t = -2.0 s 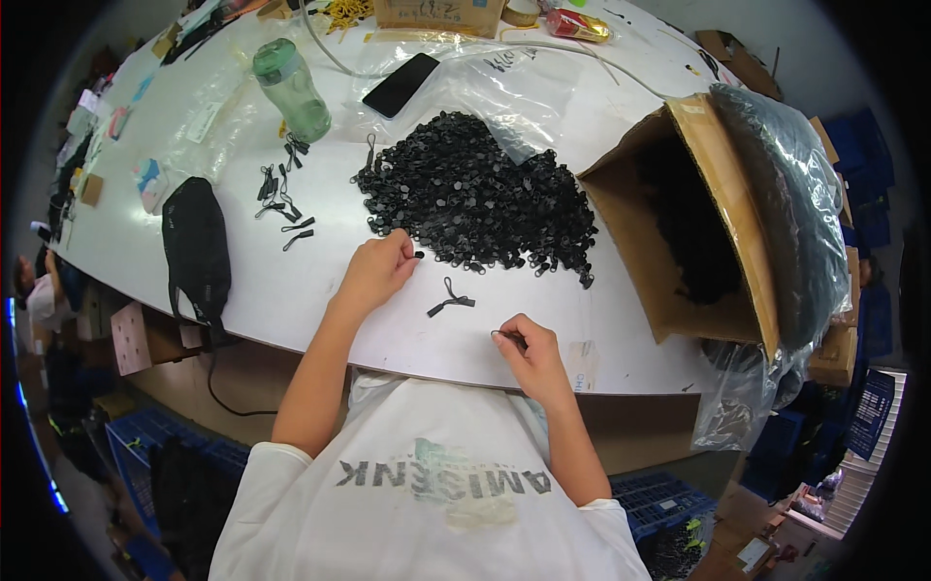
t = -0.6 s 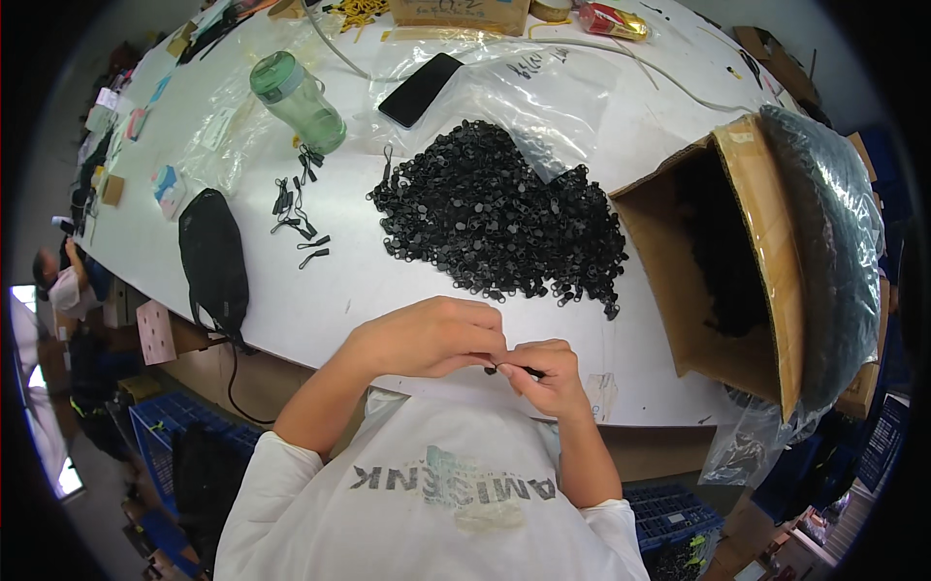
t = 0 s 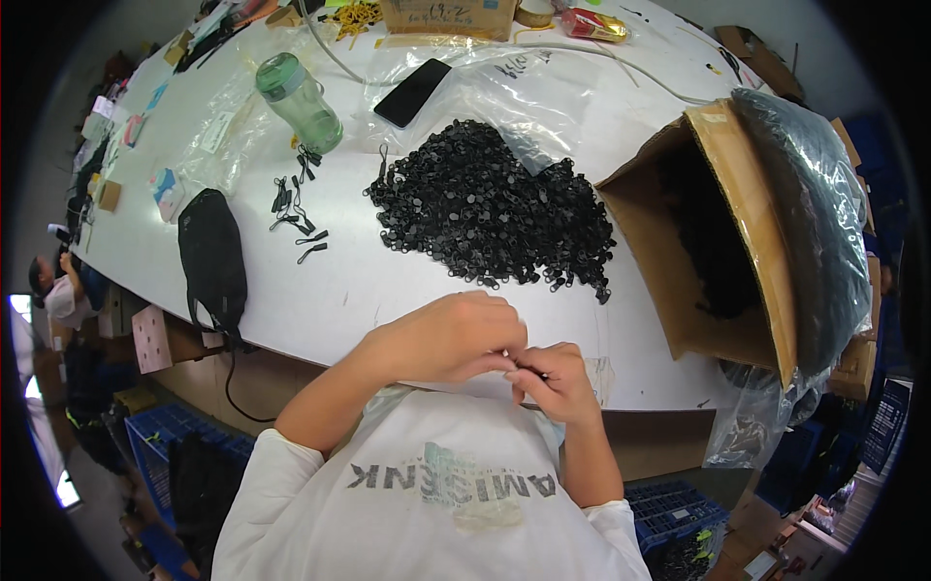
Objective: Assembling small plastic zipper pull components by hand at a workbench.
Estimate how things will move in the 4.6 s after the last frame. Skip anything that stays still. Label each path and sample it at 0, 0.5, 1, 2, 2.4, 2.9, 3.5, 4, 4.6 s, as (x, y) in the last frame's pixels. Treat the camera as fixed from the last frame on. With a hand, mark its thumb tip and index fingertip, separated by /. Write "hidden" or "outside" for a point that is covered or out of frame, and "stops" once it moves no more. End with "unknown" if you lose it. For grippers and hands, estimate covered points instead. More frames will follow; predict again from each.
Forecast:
black cord zipper pull: (529, 369) (528, 349) (526, 323) (522, 348) (514, 346) (513, 336) (480, 369) hidden hidden
black zipper slider: (507, 342) (521, 337) (516, 312) hidden hidden hidden (467, 364) hidden hidden
black cord zipper pull: (451, 322) (451, 322) (451, 322) (451, 322) (451, 322) (451, 322) (451, 322) (451, 322) (492, 310)
black zipper slider: hidden hidden hidden hidden hidden hidden hidden (454, 270) (435, 272)
left hand: (508, 368)/(507, 360) (523, 324)/(504, 339) (514, 302)/(525, 296) (505, 350)/(520, 339) (503, 337)/(506, 330) (504, 316)/(502, 314) (445, 321)/(425, 327) (459, 276)/(445, 266) (434, 280)/(422, 279)
right hand: (504, 380)/(501, 381) (521, 344)/(527, 341) (510, 324)/(518, 323) (518, 350)/(523, 350) (507, 346)/(516, 346) (504, 340)/(514, 346) (489, 370)/(504, 378) (478, 332)/(486, 299) (501, 307)/(501, 309)

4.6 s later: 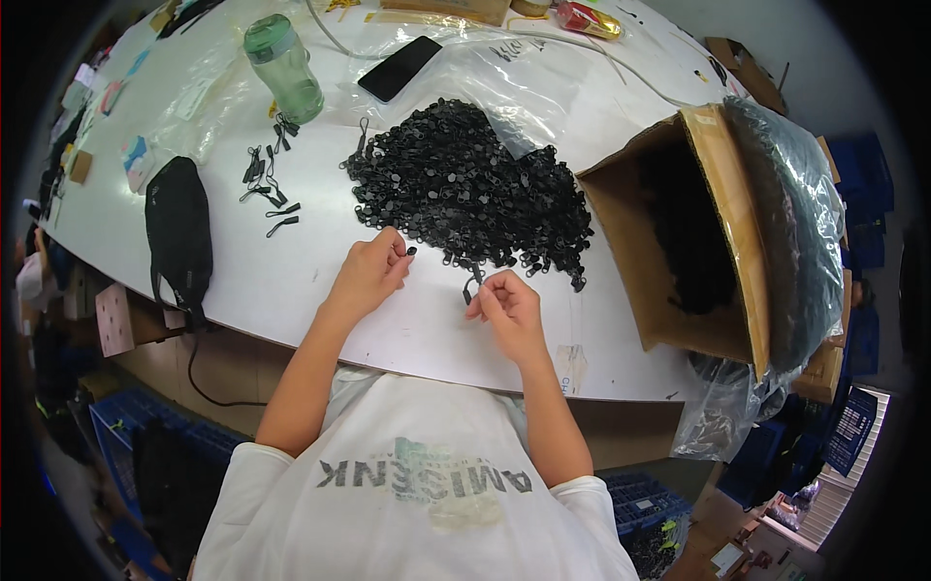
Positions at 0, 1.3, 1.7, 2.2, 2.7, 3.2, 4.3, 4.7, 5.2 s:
black cord zipper pull: (470, 292) (460, 298) (459, 303) (459, 310) (479, 323) (489, 332) (488, 324) (473, 311) (489, 332)
black zipper slider: (412, 251) (452, 293) (454, 299) (457, 307) (467, 313) (478, 318) hidden hidden (476, 321)
left hand: (409, 259)/(398, 258) (443, 292)/(437, 289) (452, 303)/(446, 303) (456, 302)/(449, 319) (477, 306)/(484, 304) (469, 315)/(471, 310) (483, 325)/(477, 319) (464, 315)/(464, 313) (471, 317)/(464, 325)
right hand: (479, 290)/(478, 292) (462, 308)/(464, 301) (461, 317)/(465, 319) (458, 316)/(467, 309) (470, 329)/(478, 326) (471, 331)/(478, 329) (472, 323)/(477, 338) (471, 321)/(471, 345) (481, 337)/(491, 345)

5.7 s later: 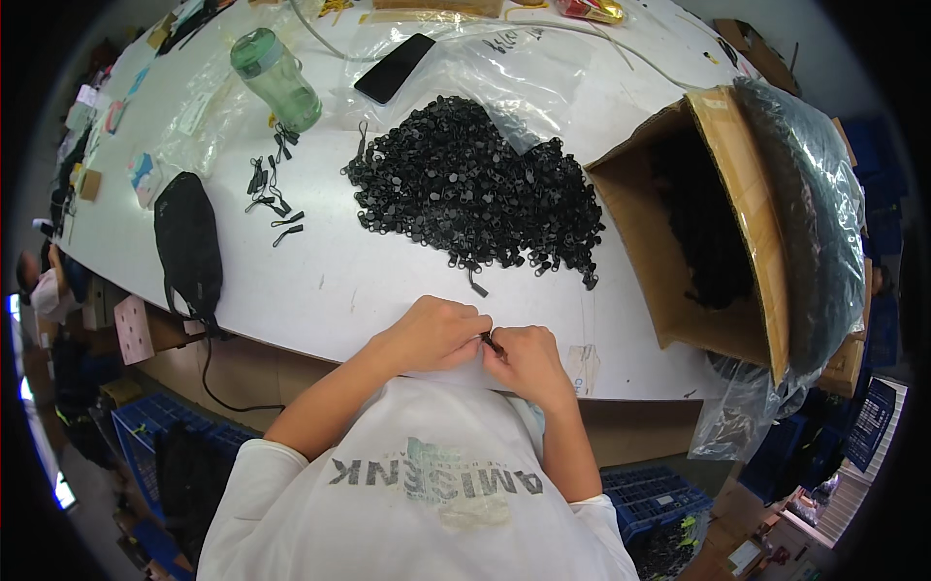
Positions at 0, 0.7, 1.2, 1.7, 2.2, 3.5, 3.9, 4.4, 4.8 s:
black cord zipper pull: (495, 346) (471, 344) hidden hidden hidden hidden hidden hidden hidden
black cord zipper pull: (476, 286) (476, 286) (476, 286) (455, 292) (498, 328) (479, 315) (468, 332) (486, 335) (479, 338)
black zipper slider: hidden hidden hidden (441, 257) (443, 265) (481, 312) (467, 340) (477, 326) (475, 334)
left hand: (473, 336)/(473, 330) (463, 336)/(448, 334) (448, 265)/(423, 257) (439, 267)/(430, 260) (439, 276)/(429, 268) (472, 305)/(464, 319) (464, 312)/(458, 329) (476, 314)/(485, 311) (459, 332)/(472, 326)
right hand: (488, 347)/(502, 352) (482, 362)/(493, 365) (668, 294)/(652, 273) (468, 299)/(470, 286) (494, 330)/(490, 330) (477, 323)/(484, 318) (471, 343)/(481, 345) (474, 338)/(486, 340) (481, 345)/(487, 346)

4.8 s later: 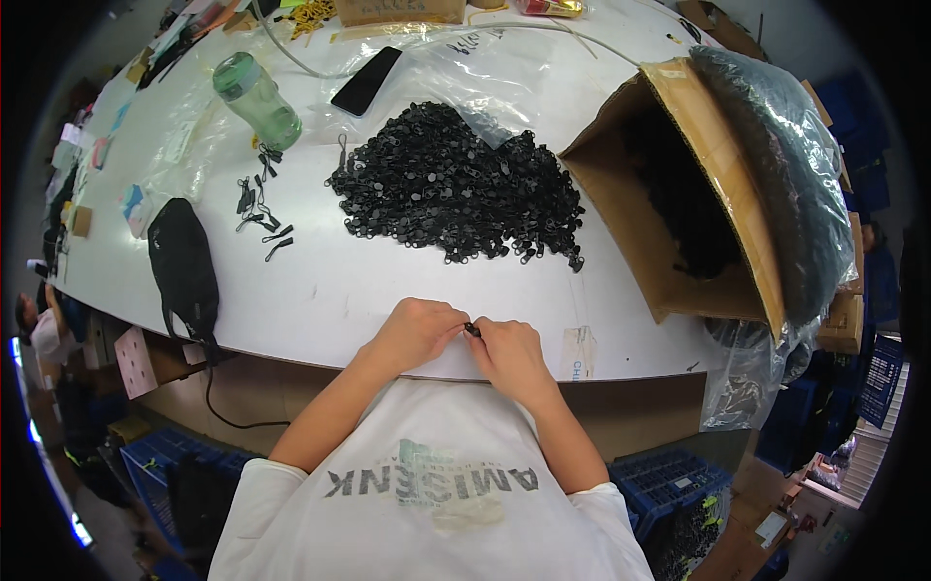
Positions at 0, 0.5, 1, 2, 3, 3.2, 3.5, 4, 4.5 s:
black zipper slider: (468, 327) (469, 317) (471, 307) hidden hidden hidden hidden hidden hidden
bunch of black cord pulls: (256, 196) (256, 196) (256, 196) (256, 196) (271, 174) (275, 179) (273, 213) (271, 225) (295, 247)
left hand: (452, 326)/(465, 319) (478, 318)/(477, 316) (466, 304)/(467, 297) (319, 239)/(308, 233) (282, 175)/(268, 149) (284, 178)/(278, 158) (268, 192)/(278, 185) (233, 211)/(256, 182) (209, 248)/(226, 219)
right hand: (475, 337)/(482, 338) (479, 328)/(489, 332) (472, 320)/(481, 330) (693, 251)/(688, 237) (296, 210)/(301, 181) (316, 182)/(328, 156) (294, 213)/(304, 188) (275, 243)/(278, 205) (275, 254)/(275, 240)

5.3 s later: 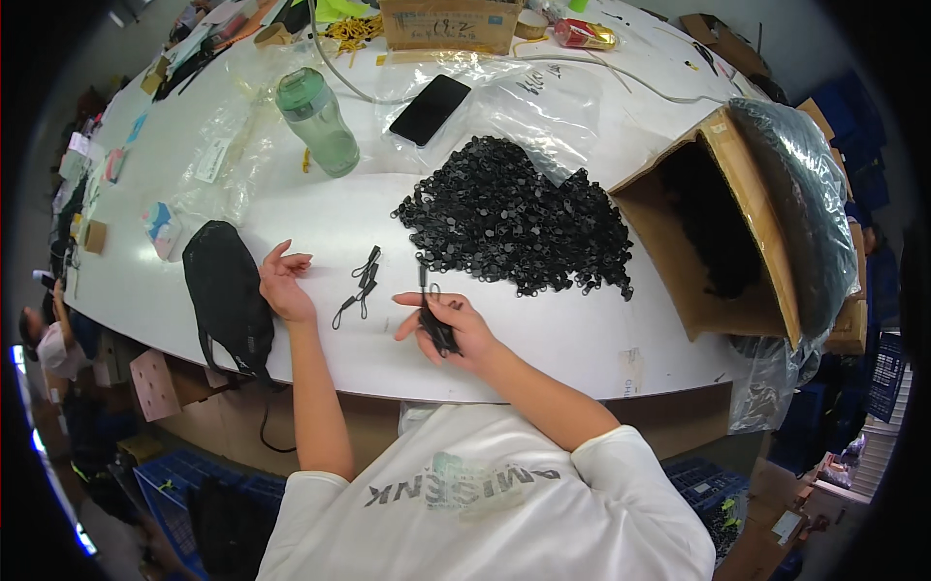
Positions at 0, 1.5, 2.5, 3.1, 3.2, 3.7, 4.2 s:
bunch of black cord pulls: (436, 328) (578, 325) (591, 330) (555, 331) (554, 333) (543, 343) (550, 349)
left hand: (258, 267)/(286, 240) (551, 323)/(548, 329) (517, 304)/(503, 295) (514, 310)/(510, 305) (519, 314)/(514, 311) (524, 330)/(516, 334) (535, 333)/(527, 341)
right hand: (432, 292)/(397, 307) (556, 316)/(558, 334) (573, 323)/(573, 315) (547, 329)/(548, 323) (542, 331)/(540, 320) (536, 347)/(532, 342) (538, 351)/(536, 340)

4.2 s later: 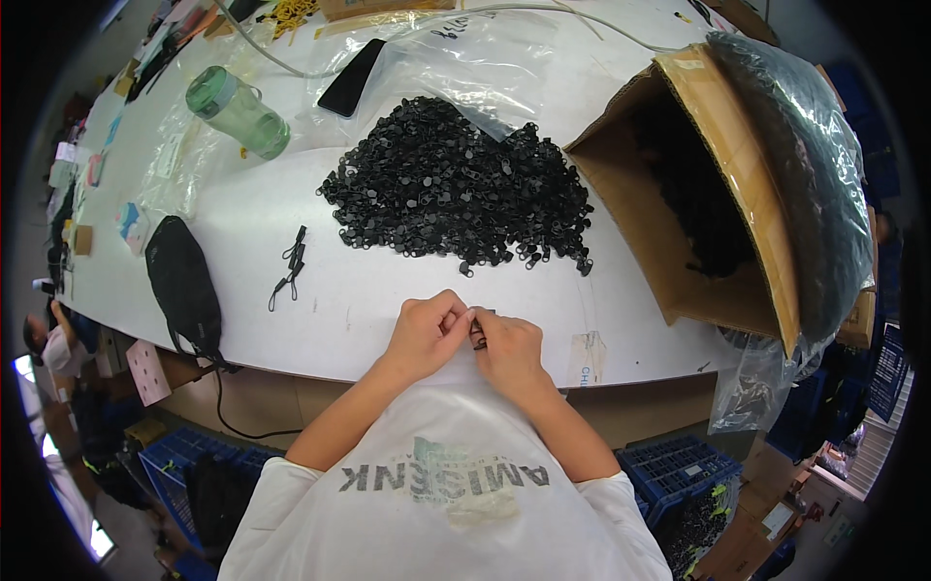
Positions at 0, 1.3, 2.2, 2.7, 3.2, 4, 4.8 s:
bunch of black cord pulls: (479, 333) (498, 338) (497, 338) (497, 342) (491, 345) (539, 319) (534, 331)
black zipper slider: hidden hidden hidden hidden hidden (444, 283) (470, 299)
left hand: (467, 313)/(458, 322) (466, 311)/(471, 304) (481, 325)/(480, 318) (479, 316)/(482, 311) (457, 298)/(439, 301) (440, 287)/(433, 273) (469, 287)/(463, 294)
right hand: (475, 331)/(473, 320) (475, 325)/(479, 320) (474, 326)/(490, 333) (484, 331)/(496, 337) (480, 334)/(495, 342) (534, 293)/(517, 303) (518, 309)/(514, 312)

